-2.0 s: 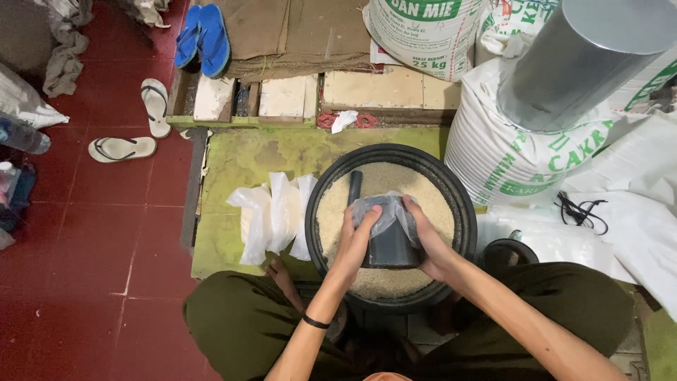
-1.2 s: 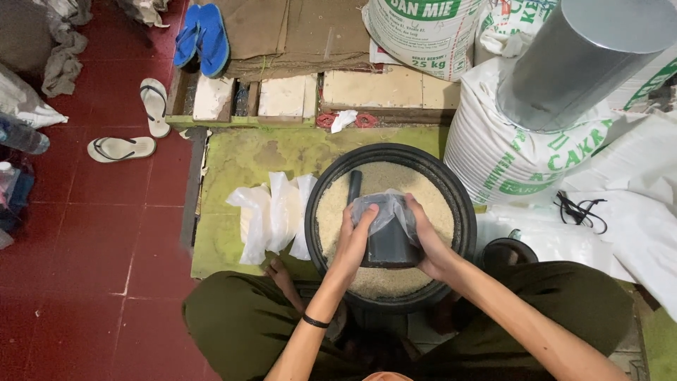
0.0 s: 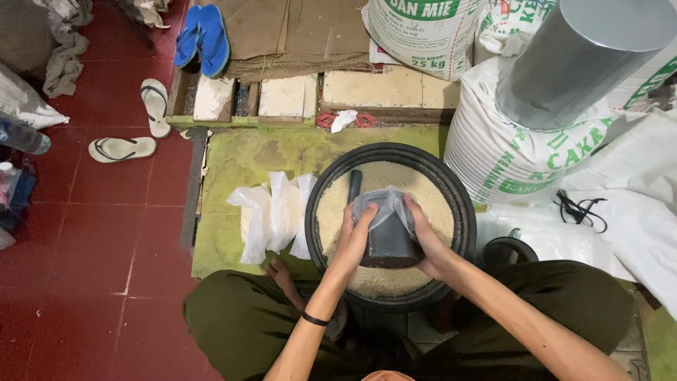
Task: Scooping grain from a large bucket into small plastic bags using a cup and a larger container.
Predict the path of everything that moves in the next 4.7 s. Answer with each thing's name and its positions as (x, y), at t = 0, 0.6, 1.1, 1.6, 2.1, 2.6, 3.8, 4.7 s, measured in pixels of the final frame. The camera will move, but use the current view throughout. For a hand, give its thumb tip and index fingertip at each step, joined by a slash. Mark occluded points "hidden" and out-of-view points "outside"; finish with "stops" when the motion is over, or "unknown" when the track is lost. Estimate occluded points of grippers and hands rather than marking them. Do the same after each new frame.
dark gray cylindrical container: (390, 233) (389, 233) (389, 233) (389, 233) (390, 233) (391, 232) (406, 218) (440, 199)
translucent plastic bag: (383, 204) (382, 203) (383, 201) (384, 200) (385, 198) (386, 195) (391, 180) (380, 198)
left hand: (383, 195)/(358, 197) (381, 195)/(358, 198) (384, 193)/(359, 196) (380, 196)/(357, 200) (381, 195)/(356, 200) (380, 201)/(355, 201) (361, 201)/(372, 206) (354, 206)/(365, 193)
right hand: (400, 180)/(383, 207) (396, 180)/(388, 207) (398, 181)/(396, 211) (398, 181)/(398, 209) (399, 183)/(401, 208) (400, 187)/(399, 209) (425, 181)/(403, 207) (475, 168)/(434, 186)

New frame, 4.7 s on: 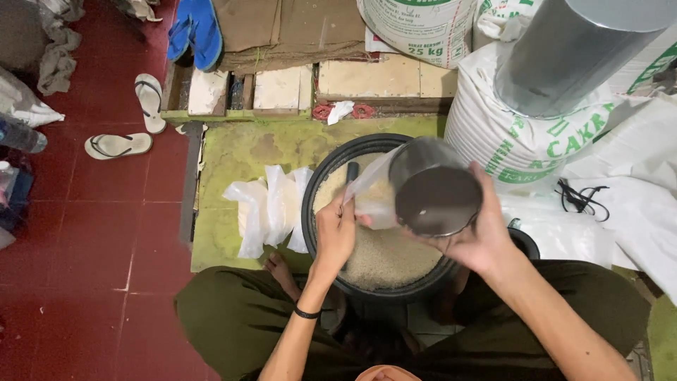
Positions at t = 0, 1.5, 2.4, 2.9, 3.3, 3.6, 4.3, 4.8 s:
dark gray cylindrical container: (435, 190) (447, 176) (443, 180) (439, 177) (456, 162) (419, 164) (410, 161) (410, 162)
translucent plastic bag: (374, 190) (369, 193) (369, 191) (368, 191) (384, 201) (377, 203) stops
left hand: (348, 199)/(359, 186) (314, 188)/(332, 178) (314, 185)/(341, 188) (317, 186)/(340, 186) (373, 204)/(386, 235) (355, 196)/(372, 193) (347, 195)/(359, 187) (343, 195)/(358, 186)
right hand: (470, 159)/(430, 177) (431, 216)/(499, 127) (443, 188)/(457, 148) (434, 190)/(472, 159) (494, 166)/(458, 139) (388, 202)/(459, 133) (409, 156)/(442, 143) (396, 178)/(457, 135)

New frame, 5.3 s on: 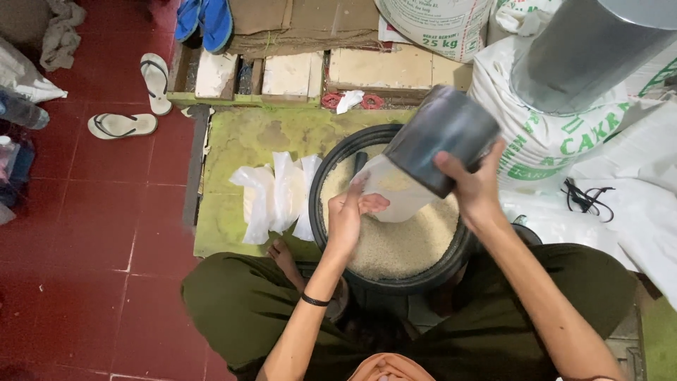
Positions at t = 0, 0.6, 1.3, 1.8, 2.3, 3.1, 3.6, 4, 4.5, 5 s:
dark gray cylindrical container: (442, 141) (611, 105) (559, 329) (548, 342) hidden hidden hidden hidden hidden hidden
translucent plastic bag: (396, 193) (413, 181) (420, 184) (423, 188) (415, 179) (420, 183) (425, 177) (421, 178) (417, 173) (406, 166)
left hand: (358, 180)/(375, 176) (364, 182)/(380, 220) (379, 202)/(374, 233) (365, 230)/(374, 233) (383, 185)/(360, 180) (362, 155)/(383, 162) (364, 148)/(384, 148) (373, 162)/(377, 159) (367, 152)/(378, 159) (348, 144)/(356, 150)
right hand: (433, 147)/(478, 127) (609, 154)/(655, 116) (537, 332)/(556, 341) (588, 308)/(613, 314) (443, 151)/(472, 126) (503, 182)/(485, 192) (504, 181)/(478, 181) (483, 167)/(475, 178) (492, 150)/(473, 151) (452, 177)/(461, 179)

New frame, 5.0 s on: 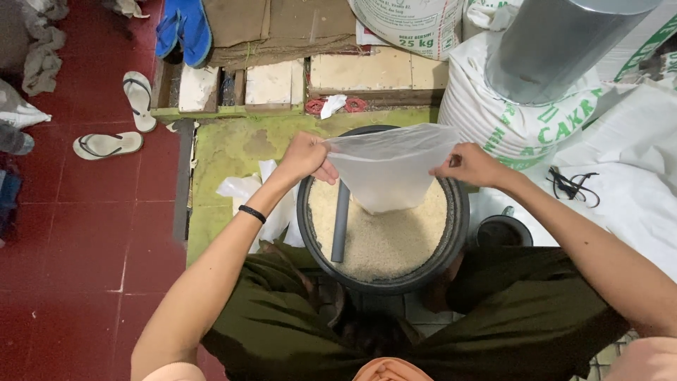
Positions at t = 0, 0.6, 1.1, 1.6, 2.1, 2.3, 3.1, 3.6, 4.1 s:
translucent plastic bag: (389, 167) (408, 162) (405, 152) (400, 155) (397, 162) (398, 168) (398, 176) (397, 187) (398, 185)
left hand: (330, 149)/(338, 155) (349, 175)/(354, 154) (346, 149)/(350, 150) (354, 141)/(362, 142) (356, 141)/(354, 161) (354, 145)/(353, 155) (376, 190)/(376, 150) (360, 187)/(370, 171) (365, 172)/(362, 178)
right hand: (437, 175)/(446, 176) (455, 158)/(458, 159) (452, 154)/(459, 157) (443, 138)/(442, 156) (435, 139)/(438, 153) (440, 144)/(444, 149) (402, 158)/(405, 147) (424, 181)/(422, 179) (437, 174)/(438, 177)

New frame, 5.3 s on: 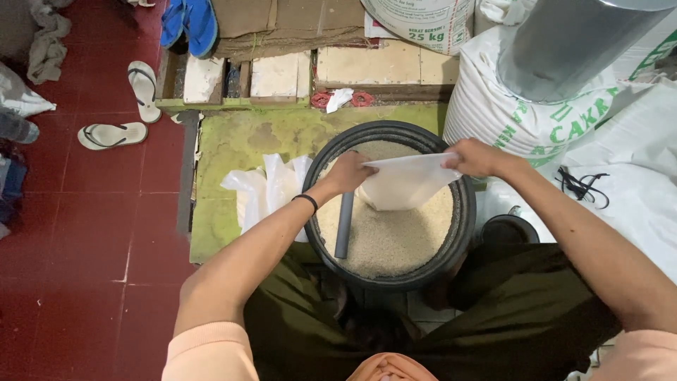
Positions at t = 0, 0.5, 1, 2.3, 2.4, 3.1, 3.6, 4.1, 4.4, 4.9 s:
translucent plastic bag: (405, 181) (408, 179) (398, 181) (396, 184) (393, 189) (393, 193) (393, 194) (391, 192) (391, 193) (393, 187)
left hand: (372, 166)/(369, 174) (367, 166)/(367, 179) (353, 168)/(358, 181) (382, 207)/(391, 160) (369, 213)/(385, 164) (373, 198)/(380, 174) (377, 193)/(378, 194) (377, 191)/(378, 194) (378, 190)/(380, 192) (384, 196)/(385, 196)
right hand: (443, 167)/(445, 171) (446, 169)/(458, 179) (434, 162)/(437, 177) (405, 214)/(406, 164) (410, 216)/(402, 166) (416, 205)/(412, 182) (414, 200)/(414, 186) (410, 192)/(413, 195) stops

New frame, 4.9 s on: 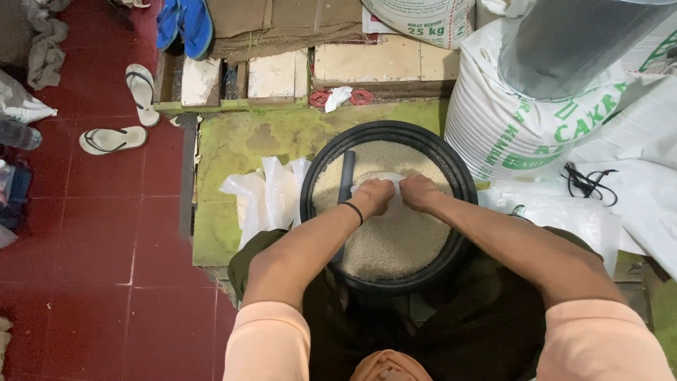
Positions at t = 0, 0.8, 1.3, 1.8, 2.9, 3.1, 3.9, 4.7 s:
translucent plastic bag: (391, 188) (397, 193) (400, 192) (407, 169) (394, 144) (387, 132) (398, 113) (397, 116)
left hand: (382, 198)/(383, 197) (392, 209)/(396, 179) (392, 182)/(392, 183) (393, 150)/(395, 154) (363, 121)/(363, 141) (354, 112)/(359, 134) (357, 95)/(363, 126) (364, 108)/(364, 133)
right hand: (406, 195)/(410, 195) (410, 187)/(412, 193) (411, 173)/(412, 183) (422, 146)/(430, 150) (436, 104)/(401, 109) (440, 85)/(410, 106) (381, 142)/(356, 146) (457, 75)/(416, 71)

